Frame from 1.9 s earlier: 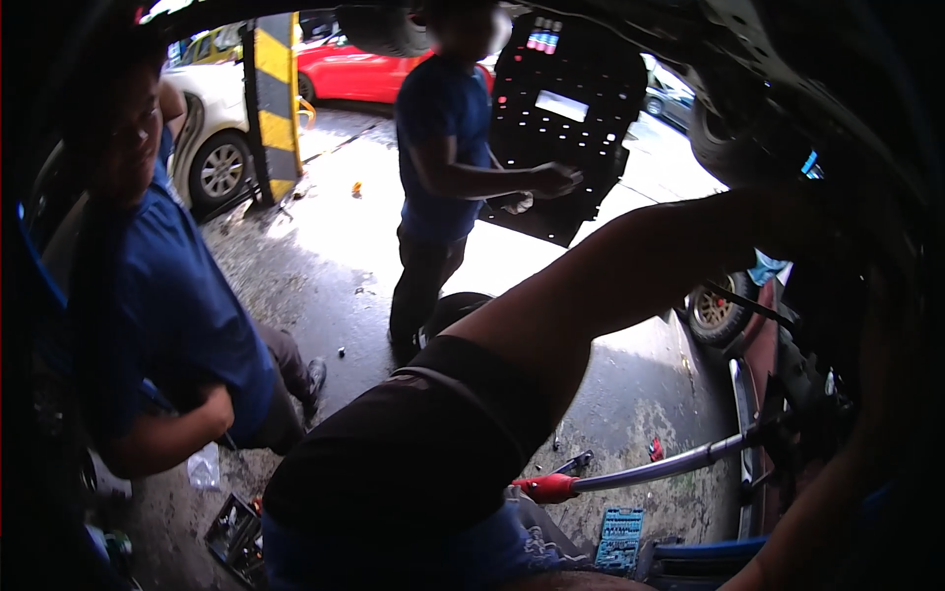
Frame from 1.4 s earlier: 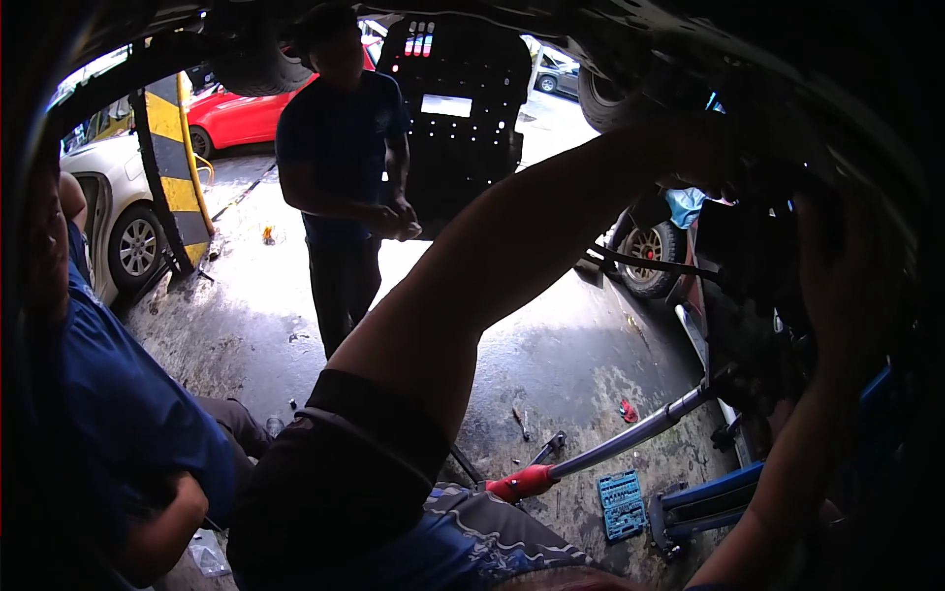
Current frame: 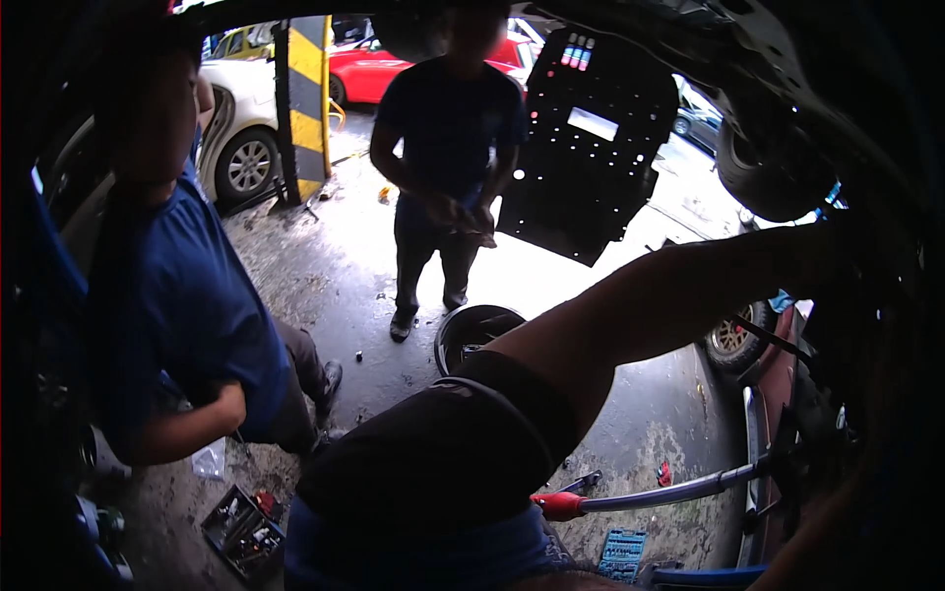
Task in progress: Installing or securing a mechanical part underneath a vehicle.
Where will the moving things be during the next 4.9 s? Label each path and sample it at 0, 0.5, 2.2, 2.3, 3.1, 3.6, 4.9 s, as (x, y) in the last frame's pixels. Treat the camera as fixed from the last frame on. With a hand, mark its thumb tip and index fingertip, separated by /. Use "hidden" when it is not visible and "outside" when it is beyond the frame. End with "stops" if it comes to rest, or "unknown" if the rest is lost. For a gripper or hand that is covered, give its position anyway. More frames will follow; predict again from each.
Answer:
black metal mounting assembly with round bushing: hidden hidden (856, 289) (856, 289) (848, 294) (857, 303) (858, 359)

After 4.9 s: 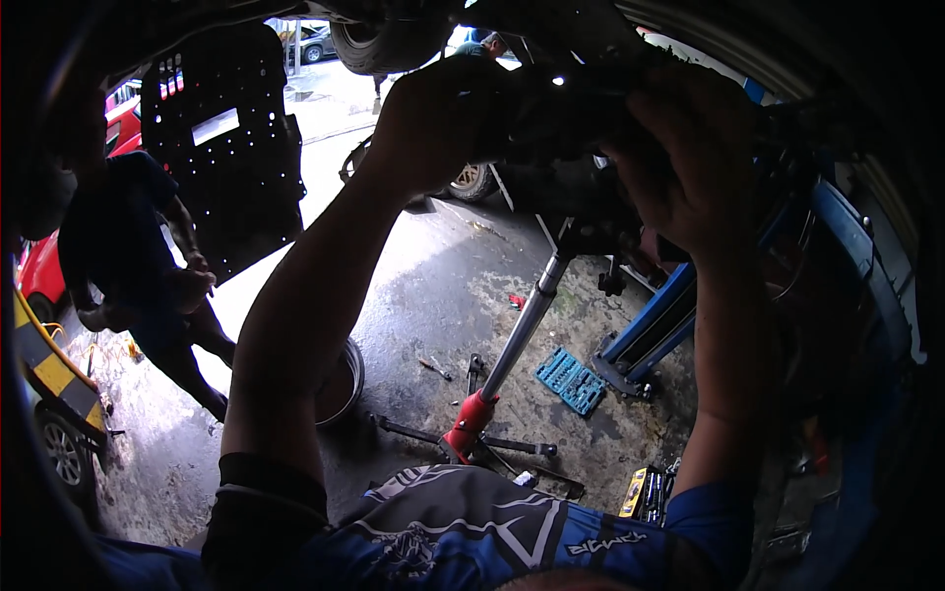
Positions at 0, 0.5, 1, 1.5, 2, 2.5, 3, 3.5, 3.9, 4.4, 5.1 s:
black metal mounting assembly with round bushing: (569, 111) (575, 120) (557, 113) (576, 126) (582, 140) (610, 159) (585, 161) (609, 156) (612, 150) (561, 156) (565, 161)
left hand: (490, 114)/(499, 86) (508, 170)/(492, 83) (514, 152)/(510, 67) (556, 167)/(569, 105) (538, 165)/(540, 108) (545, 167)/(548, 129) (523, 192)/(522, 130) (540, 178)/(553, 124) (548, 195)/(543, 145) (512, 192)/(500, 140) (520, 187)/(489, 126)
right hand: (613, 142)/(637, 100) (598, 218)/(622, 175) (529, 243)/(540, 166) (575, 222)/(583, 167) (600, 223)/(595, 216) (599, 237)/(592, 227) (704, 253)/(680, 207) (560, 62)/(558, 52) (544, 109)/(542, 104) (544, 110)/(536, 111) (539, 112)/(533, 105)

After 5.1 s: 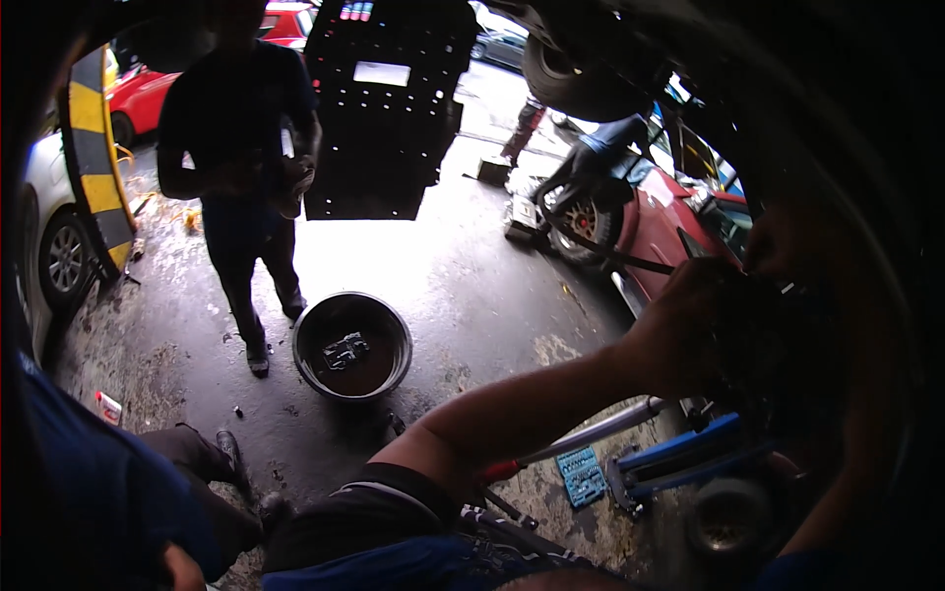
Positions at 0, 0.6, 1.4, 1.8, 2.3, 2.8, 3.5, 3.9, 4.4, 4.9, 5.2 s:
black metal mounting assembly with round bushing: (768, 337) (773, 341) (767, 338) (772, 341) (776, 353) (775, 354) (783, 349) (762, 318) (766, 326) stops
left hand: (739, 347)/(749, 287) (747, 356)/(759, 293) (742, 344)/(758, 302) (714, 313)/(729, 277) (739, 278)/(745, 262) (738, 277)/(743, 272) (751, 296)/(759, 284) (670, 292)/(681, 283) (687, 386)/(704, 374) (689, 379)/(704, 366) (690, 376)/(707, 360)
right hand: (760, 276)/(753, 263) (763, 279)/(758, 261) (752, 274)/(750, 262) (752, 274)/(747, 260) (758, 258)/(763, 238) (772, 267)/(778, 245) (804, 347)/(804, 321) (798, 347)/(792, 332) (811, 350)/(801, 329) stops

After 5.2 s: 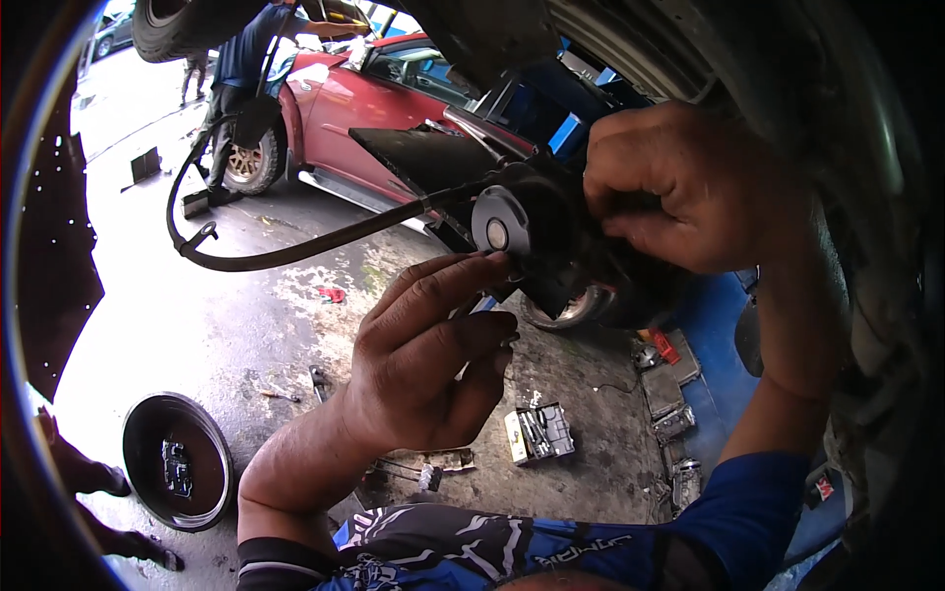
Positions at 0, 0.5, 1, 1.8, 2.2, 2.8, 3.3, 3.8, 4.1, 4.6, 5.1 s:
black metal mounting assembly with round bushing: (569, 229) (548, 227) (548, 242) (569, 222) (583, 241) (569, 226) (540, 217) (634, 240) (634, 239) (589, 219) (598, 225)
left hand: (489, 345)/(502, 320) (393, 130)/(391, 115) (339, 150)/(329, 146) (406, 213)/(401, 213) (428, 250)/(418, 231) (461, 230)/(424, 200) (452, 267)/(388, 208) (526, 211)/(516, 185) (557, 209)/(559, 193) (525, 208)/(517, 184) (544, 208)/(520, 195)
right hand: (632, 219)/(614, 202) (614, 203)/(611, 185) (574, 188)/(565, 173) (606, 193)/(575, 175) (610, 196)/(574, 179) (588, 180)/(553, 157) (563, 178)/(528, 143) (688, 248)/(649, 234) (657, 196)/(646, 145) (546, 317)/(546, 294) (590, 276)/(557, 256)

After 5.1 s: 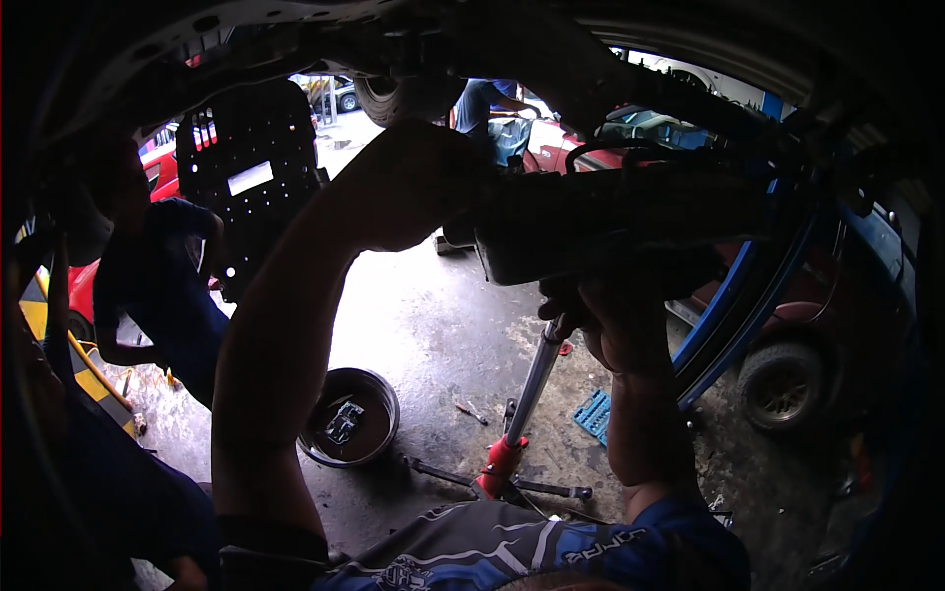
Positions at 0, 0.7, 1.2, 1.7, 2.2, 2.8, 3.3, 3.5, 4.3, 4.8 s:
black metal mounting assembly with round bushing: (591, 219) (589, 221) (601, 224) (581, 230) (584, 240) (562, 232) (541, 194) (516, 198) (550, 208) (542, 217)
left hand: (484, 197)/(474, 193) (482, 192)/(484, 193) (490, 201)/(492, 203) (497, 204)/(503, 192) (492, 210)/(503, 189) (486, 195)/(485, 191) (527, 210)/(524, 158) (501, 190)/(489, 129) (512, 243)/(511, 189) (511, 274)/(522, 238)
right hand: (587, 272)/(562, 253) (576, 279)/(560, 247) (588, 286)/(594, 221) (605, 259)/(613, 234) (577, 313)/(599, 264) (563, 324)/(580, 278) (510, 184)/(505, 161) (513, 186)/(529, 167) (537, 184)/(544, 169) (507, 190)/(517, 175)

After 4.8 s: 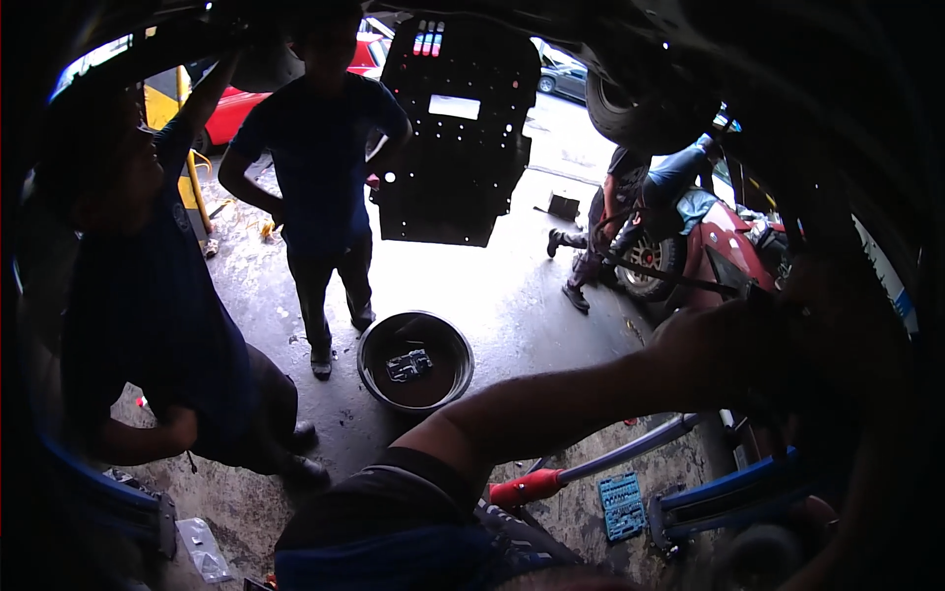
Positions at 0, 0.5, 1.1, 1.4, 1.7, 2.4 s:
left hand: (744, 370)/(773, 351) (746, 369)/(762, 351) (759, 369)/(771, 348) (763, 369)/(776, 342) (752, 362)/(776, 324) (774, 376)/(813, 325)

